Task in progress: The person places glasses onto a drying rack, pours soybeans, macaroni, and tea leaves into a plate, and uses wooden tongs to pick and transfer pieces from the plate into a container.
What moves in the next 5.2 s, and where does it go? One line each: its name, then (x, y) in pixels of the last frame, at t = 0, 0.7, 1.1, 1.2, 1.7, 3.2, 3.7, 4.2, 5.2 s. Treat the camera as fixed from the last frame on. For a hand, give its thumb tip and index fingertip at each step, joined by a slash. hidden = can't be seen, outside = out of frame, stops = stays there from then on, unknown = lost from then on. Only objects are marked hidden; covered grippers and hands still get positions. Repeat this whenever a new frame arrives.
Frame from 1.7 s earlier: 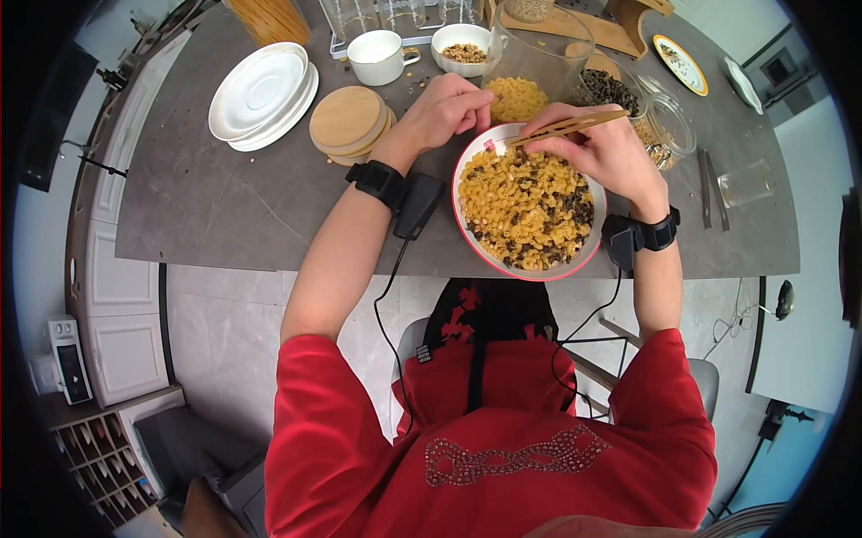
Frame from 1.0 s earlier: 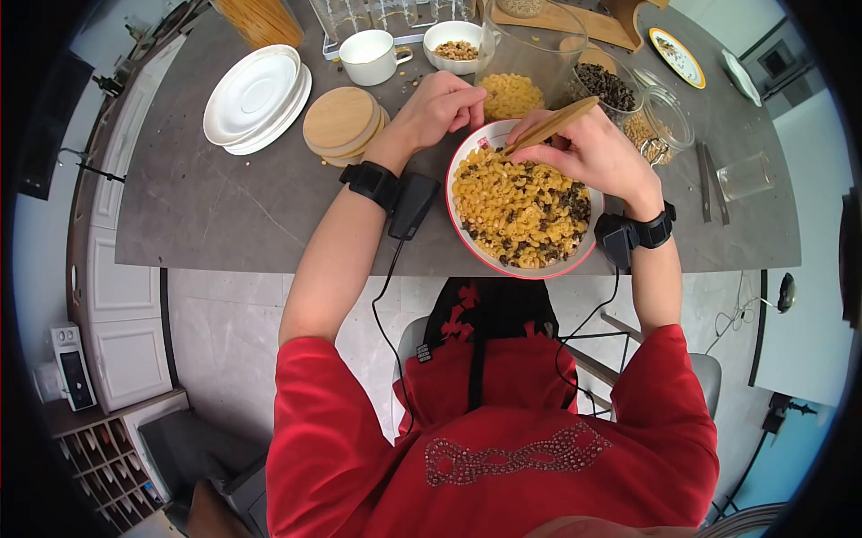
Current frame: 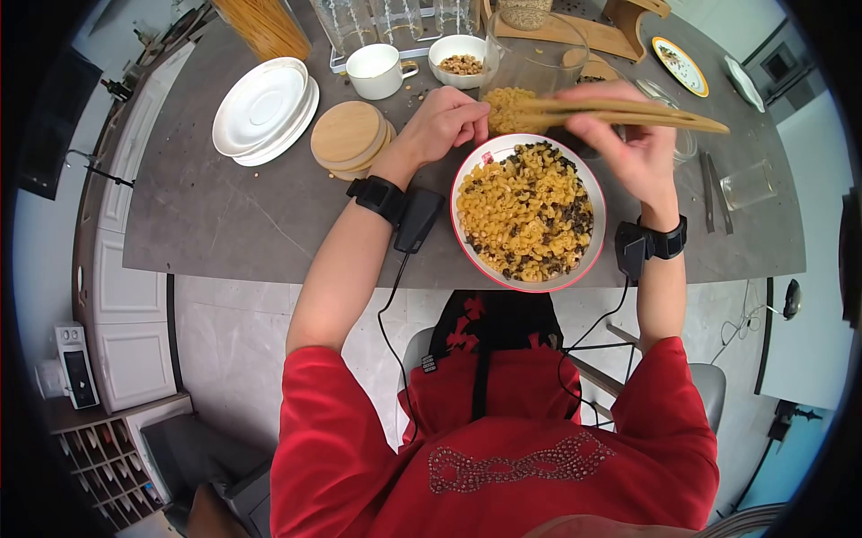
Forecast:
wooden tongs: (613, 114) (561, 135) (634, 94) (635, 88) (552, 147) (555, 147) (559, 139) (551, 148) (622, 110)
right hand: (568, 119)/(564, 95) (524, 161)/(518, 144) (595, 77)/(600, 51) (595, 77)/(599, 53) (516, 176)/(512, 156) (519, 176)/(517, 159) (523, 167)/(520, 153) (518, 176)/(511, 160) (570, 111)/(568, 85)

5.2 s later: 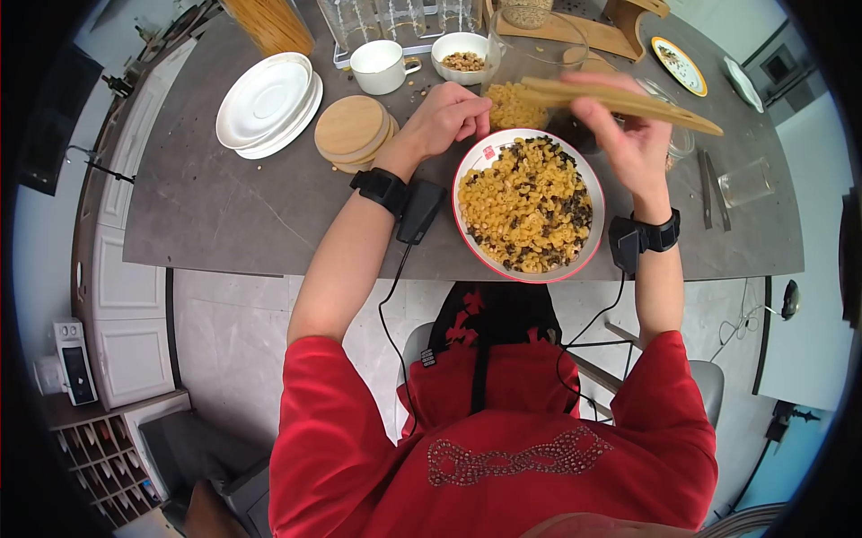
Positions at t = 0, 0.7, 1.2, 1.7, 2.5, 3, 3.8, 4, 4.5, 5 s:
wooden tongs: (620, 104) (548, 151) (601, 122) (639, 91) (558, 145) (558, 151) (561, 152) (557, 156) (555, 154) (582, 135)
right hand: (569, 104)/(567, 79) (517, 178)/(507, 160) (553, 125)/(544, 109) (602, 81)/(600, 60) (528, 172)/(516, 153) (526, 172)/(512, 153) (526, 178)/(509, 156) (524, 181)/(510, 159) (525, 181)/(511, 161) (537, 148)/(527, 130)

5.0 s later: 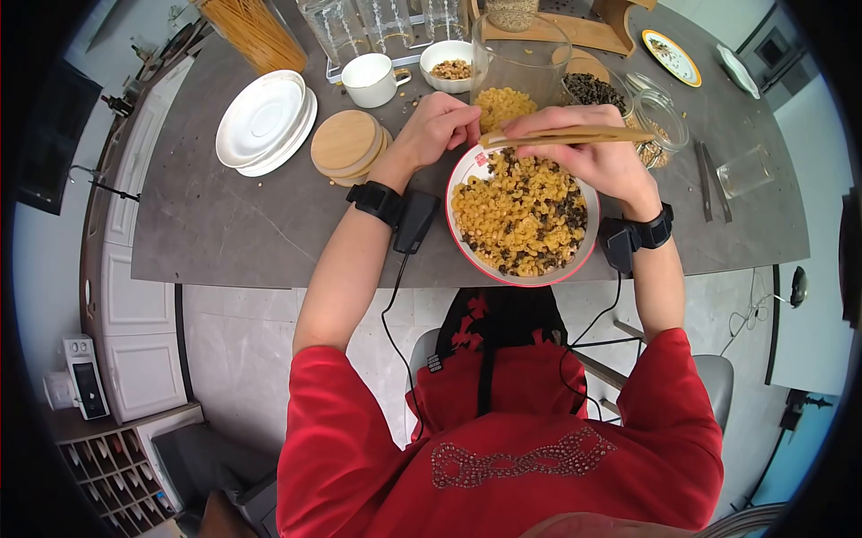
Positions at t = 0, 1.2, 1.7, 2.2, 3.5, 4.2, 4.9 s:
wooden tongs: (568, 136) (549, 144) (556, 137) (546, 149) (557, 139) (545, 144) (559, 142)
right hand: (524, 152)/(513, 134) (516, 167)/(510, 150) (519, 161)/(512, 141) (517, 177)/(509, 158) (526, 169)/(518, 153) (520, 167)/(512, 148) (523, 163)/(513, 146)

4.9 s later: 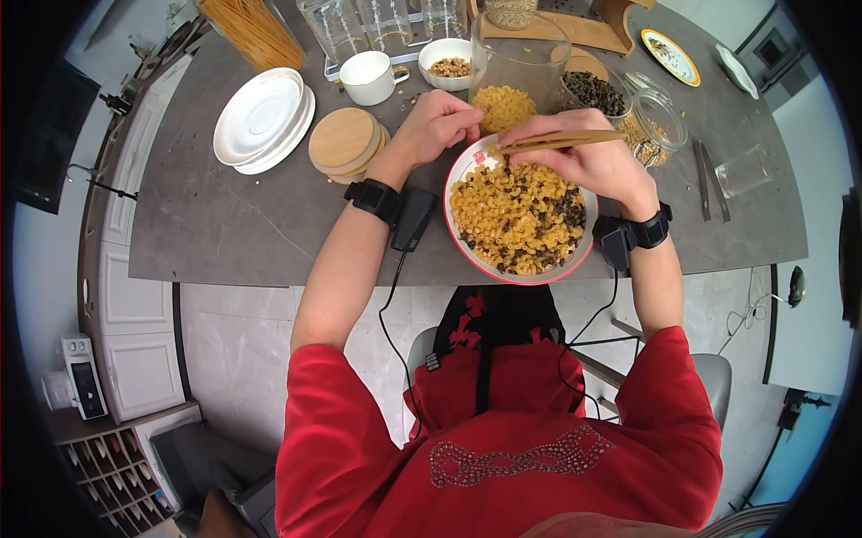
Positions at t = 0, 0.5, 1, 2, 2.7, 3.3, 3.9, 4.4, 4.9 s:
wooden tongs: (558, 140) (608, 88) (549, 146) (548, 141) (545, 143) (577, 127) (583, 114) (560, 129) (627, 95)
right hand: (521, 161)/(512, 144) (563, 82)/(563, 48) (515, 177)/(502, 157) (520, 172)/(512, 154) (517, 173)/(510, 159) (531, 147)/(518, 132) (537, 139)/(531, 126) (532, 158)/(537, 143) (582, 86)/(578, 62)

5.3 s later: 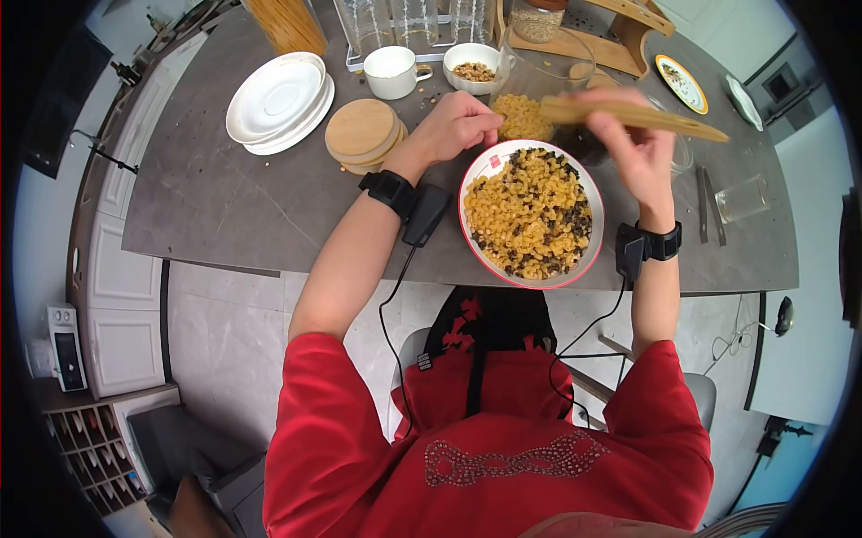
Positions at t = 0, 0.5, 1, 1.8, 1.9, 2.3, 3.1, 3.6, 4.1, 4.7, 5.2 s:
wooden tongs: (630, 116) (568, 140) (628, 131) (587, 134) (584, 133) (572, 141) (623, 123) (559, 160) (567, 156) (604, 131) (552, 172)
right hand: (589, 110)/(584, 89) (541, 162)/(541, 149) (578, 125)/(578, 104) (547, 152)/(544, 140) (551, 153)/(552, 144) (547, 162)/(552, 152) (583, 116)/(584, 79) (528, 184)/(515, 162) (528, 178)/(520, 164) (567, 139)/(558, 107) (516, 191)/(505, 168)

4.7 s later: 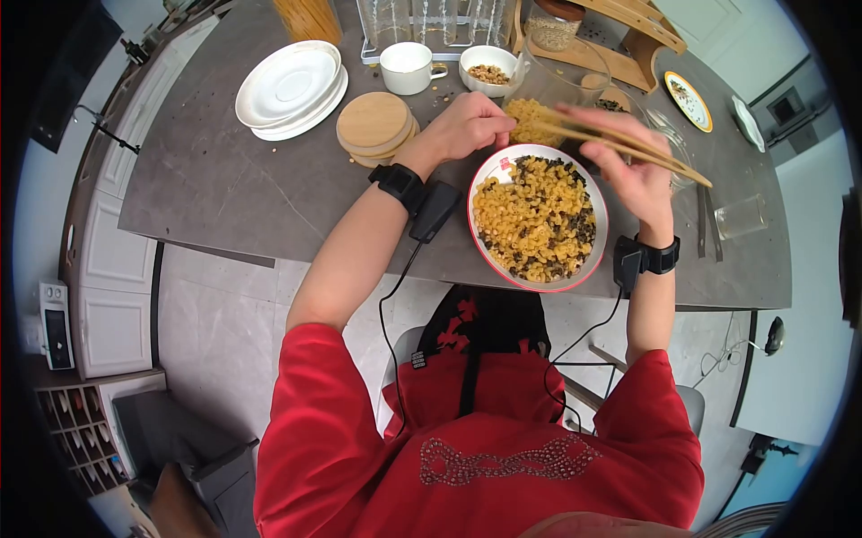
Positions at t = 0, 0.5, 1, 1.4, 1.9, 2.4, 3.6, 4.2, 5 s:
wooden tongs: (617, 141) (563, 177) (601, 153) (634, 119) (599, 149) (570, 162) (578, 167) (599, 160) (589, 142)
right hand: (580, 146)/(574, 115) (527, 194)/(517, 170) (554, 153)/(547, 140) (599, 102)/(601, 76) (560, 150)/(552, 130) (539, 177)/(533, 164) (543, 185)/(535, 169) (555, 168)/(548, 153) (548, 158)/(549, 143)

